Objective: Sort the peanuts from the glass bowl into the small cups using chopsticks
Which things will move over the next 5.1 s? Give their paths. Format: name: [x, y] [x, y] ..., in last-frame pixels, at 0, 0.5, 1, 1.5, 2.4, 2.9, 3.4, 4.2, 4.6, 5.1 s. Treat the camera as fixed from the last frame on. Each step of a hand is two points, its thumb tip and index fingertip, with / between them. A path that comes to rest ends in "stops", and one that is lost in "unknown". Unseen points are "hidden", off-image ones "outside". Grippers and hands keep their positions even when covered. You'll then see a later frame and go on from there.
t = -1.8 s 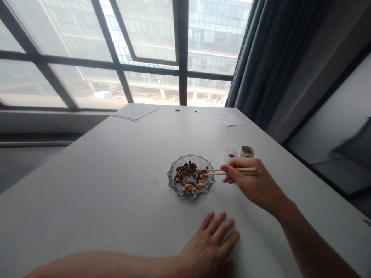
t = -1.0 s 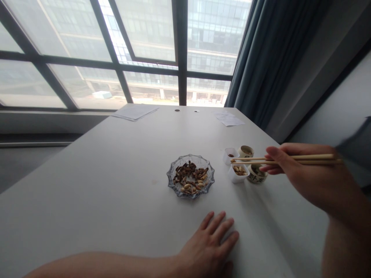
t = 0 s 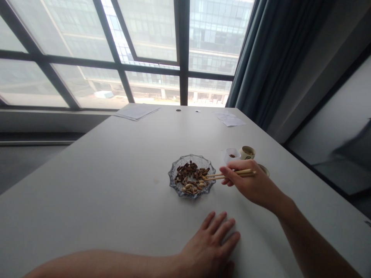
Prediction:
pair of wooden chopsticks: [231, 175] [292, 162] [277, 163] [216, 183] [282, 143] [221, 180] [221, 180] [278, 146] [280, 145] [244, 166]
peanut: [205, 178] [236, 159] hidden hidden hidden hidden hidden hidden hidden hidden
peanut: hidden hidden hidden hidden hidden hidden hidden [236, 144] [247, 147] hidden
right hand: [217, 170]/[223, 181] [272, 150]/[270, 156] [258, 151]/[255, 160] [205, 181]/[210, 191] [275, 130]/[274, 140] [211, 176]/[215, 185] [210, 174]/[215, 184] [269, 134]/[268, 142] [272, 134]/[274, 142] [235, 158]/[236, 166]

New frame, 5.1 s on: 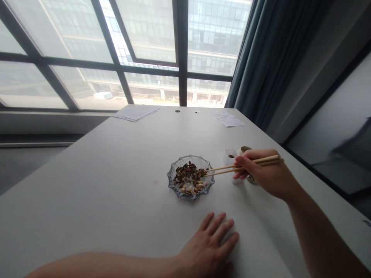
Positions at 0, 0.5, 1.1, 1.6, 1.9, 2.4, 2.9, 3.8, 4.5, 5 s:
pair of wooden chopsticks: [242, 167] [227, 175] [289, 144] [284, 143] [237, 170] [226, 176] [222, 178] [228, 175] [282, 145] [249, 166]
peanut: hidden [199, 185] [247, 143] hidden hidden hidden hidden hidden hidden hidden
peanut: hidden hidden hidden hidden hidden [196, 185] [194, 185] [199, 185] [245, 148] hidden
right hand: [233, 159]/[235, 167] [216, 170]/[222, 178] [282, 129]/[281, 140] [276, 130]/[275, 140] [229, 165]/[231, 172] [216, 169]/[221, 179] [212, 173]/[216, 181] [219, 171]/[224, 179] [273, 133]/[275, 143] [238, 158]/[239, 166]

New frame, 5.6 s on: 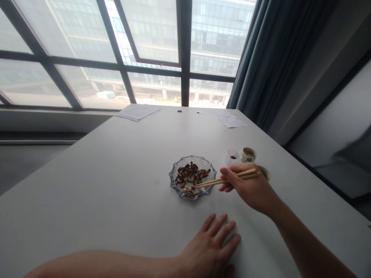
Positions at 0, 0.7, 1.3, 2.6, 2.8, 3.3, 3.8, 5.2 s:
pair of wooden chopsticks: [227, 179] [277, 152] [283, 157] [218, 182] [217, 184] [217, 182] [220, 182] [290, 146]
peanut: [194, 187] [232, 151] [242, 165] hidden hidden hidden hidden hidden
peanut: hidden hidden hidden hidden hidden hidden [184, 187] [241, 145]
right hand: [217, 171]/[220, 182] [264, 140]/[264, 148] [271, 143]/[272, 151] [209, 178]/[213, 187] [207, 181]/[211, 189] [210, 178]/[215, 187] [210, 176]/[214, 185] [286, 132]/[284, 141]

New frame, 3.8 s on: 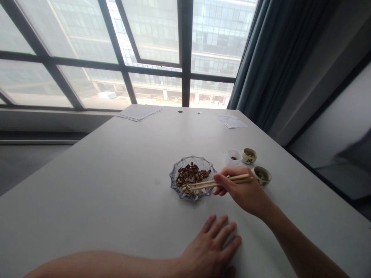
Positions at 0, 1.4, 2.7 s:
pair of wooden chopsticks: [220, 183] [291, 147] [275, 151]
peanut: [185, 188] [242, 146] hidden
right hand: [211, 177]/[215, 186] [287, 133]/[285, 142] [269, 137]/[266, 145]

